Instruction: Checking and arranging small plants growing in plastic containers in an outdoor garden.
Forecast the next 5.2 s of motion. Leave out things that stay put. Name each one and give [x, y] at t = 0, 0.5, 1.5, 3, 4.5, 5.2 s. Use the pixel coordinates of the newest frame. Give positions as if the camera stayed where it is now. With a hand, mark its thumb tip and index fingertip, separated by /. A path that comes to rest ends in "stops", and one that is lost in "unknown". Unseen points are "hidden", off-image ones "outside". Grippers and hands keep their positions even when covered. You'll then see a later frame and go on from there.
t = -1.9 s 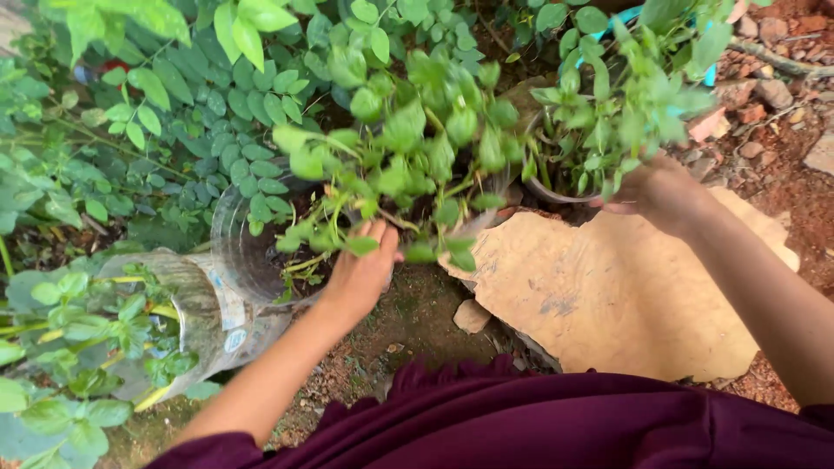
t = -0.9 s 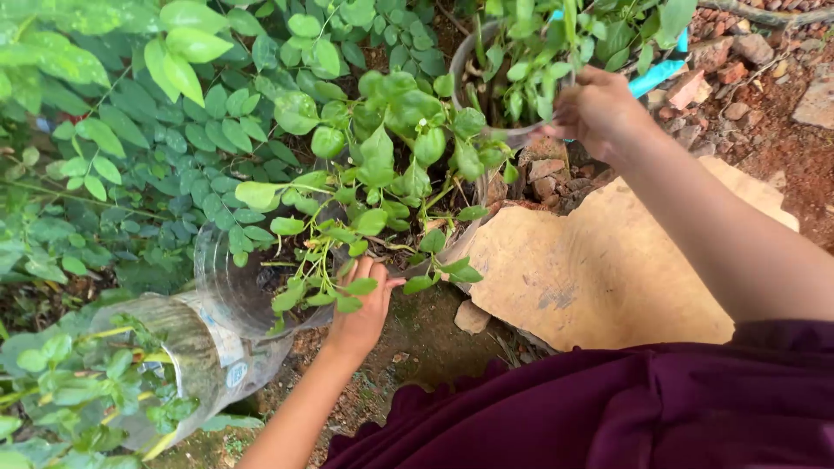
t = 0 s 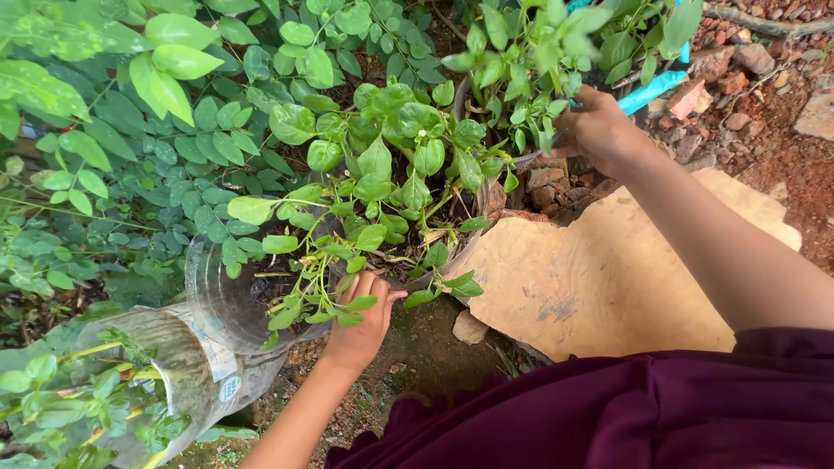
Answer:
large clear plastic container with broad-leaved plant: [408, 215] [406, 218] [397, 212] [397, 195] [407, 209] [399, 214]
small plastic pot with narrow-leaved plant: [519, 104] [504, 105] [501, 118] [530, 142] stops
flat tan slab: [628, 274] [628, 274] [628, 274] [650, 274] [622, 281] [634, 280]
left hand: [400, 293]/[384, 295] [406, 296]/[388, 299] [406, 290]/[392, 283] [403, 286]/[396, 276] [401, 285]/[403, 266] [391, 285]/[395, 251]
right hand: [557, 118]/[549, 98] [549, 117]/[546, 100] [548, 155]/[563, 114] [618, 379]/[608, 362] [665, 170]/[685, 124] [527, 231]/[555, 225]

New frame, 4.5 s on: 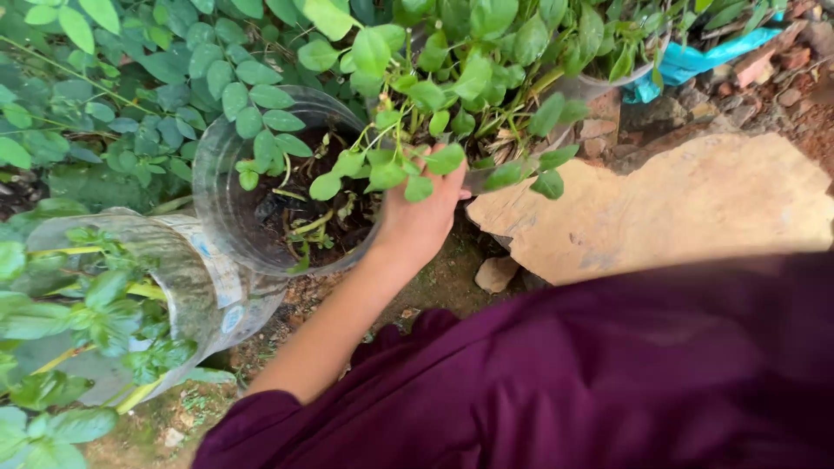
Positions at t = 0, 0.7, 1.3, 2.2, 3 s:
large clear plastic container with broad-leaved plant: [476, 98] [467, 104] [479, 110] [493, 97] [497, 87]
flat tan slab: [665, 215] [657, 226] [651, 231] [671, 236] [679, 226]
left hand: [447, 190]/[457, 166] [435, 190]/[450, 148] [463, 189]/[470, 163] [479, 182]/[471, 159] [491, 174]/[474, 159]
right hand: [744, 95]/[774, 49] [553, 171]/[581, 169] [547, 181]/[555, 161] [490, 258]/[470, 228] [478, 247]/[458, 207]

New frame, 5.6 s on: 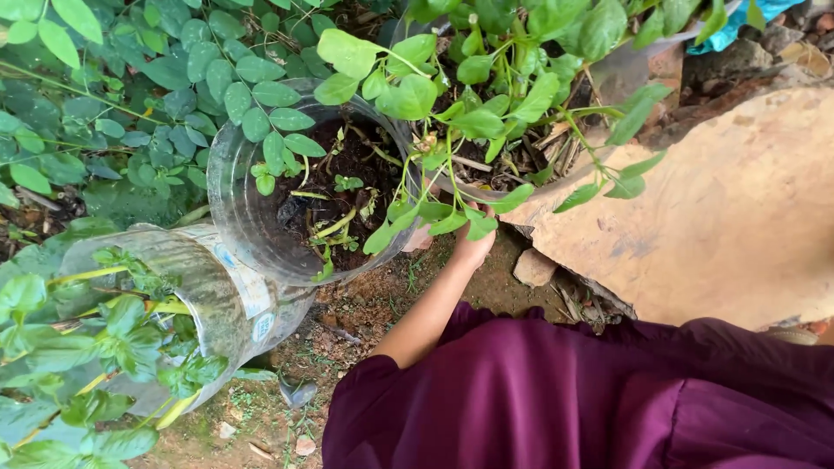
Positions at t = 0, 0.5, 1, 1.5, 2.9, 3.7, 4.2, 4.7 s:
large clear plastic container with broad-leaved plant: [521, 111] [542, 124] [512, 111] [507, 108] [488, 104] [505, 106] [516, 149] [516, 149]
left hand: [492, 206]/[488, 202] [487, 217]/[488, 213] [470, 230]/[423, 177] [450, 211]/[420, 165] [430, 209]/[431, 189] [454, 230]/[434, 198] [519, 285]/[520, 264] [514, 348]/[472, 325]

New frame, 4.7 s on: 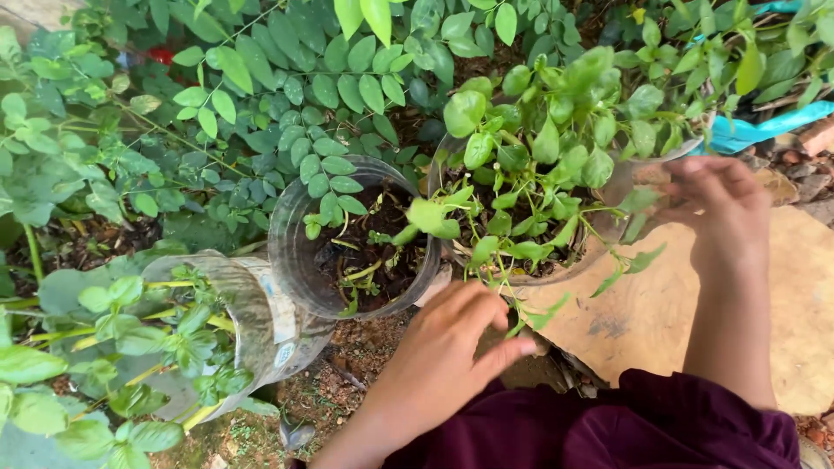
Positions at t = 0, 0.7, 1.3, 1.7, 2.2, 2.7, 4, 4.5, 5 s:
left hand: [531, 350]/[497, 332] [442, 76]/[430, 55] [460, 97]/[437, 76] [565, 212]/[617, 122] [558, 172]/[588, 86] [571, 164]/[587, 70] [519, 252]/[534, 195] [559, 309]/[545, 261] [516, 173]/[517, 149]
right hand: [696, 164]/[691, 166] [665, 161]/[662, 163] [690, 166]/[666, 180] [699, 164]/[669, 183] [706, 161]/[674, 181] [656, 185]/[660, 180] [605, 201]/[591, 190] [589, 207]/[549, 180] [602, 209]/[561, 188]

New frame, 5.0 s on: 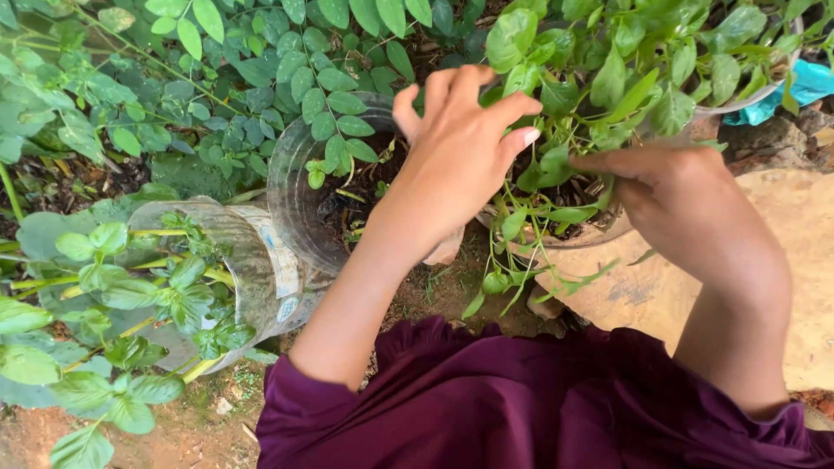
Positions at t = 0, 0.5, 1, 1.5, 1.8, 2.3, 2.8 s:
left hand: [526, 132]/[529, 102] [489, 152]/[480, 130] [477, 157]/[463, 137] [484, 166]/[470, 131] [510, 230]/[495, 200] [508, 219]/[478, 197] [507, 236]/[473, 216]
right hand: [624, 179]/[578, 151] [606, 180]/[566, 166] [609, 176]/[551, 141] [584, 222]/[514, 185] [529, 170]/[514, 161] [581, 176]/[548, 148] [691, 153]/[685, 135]

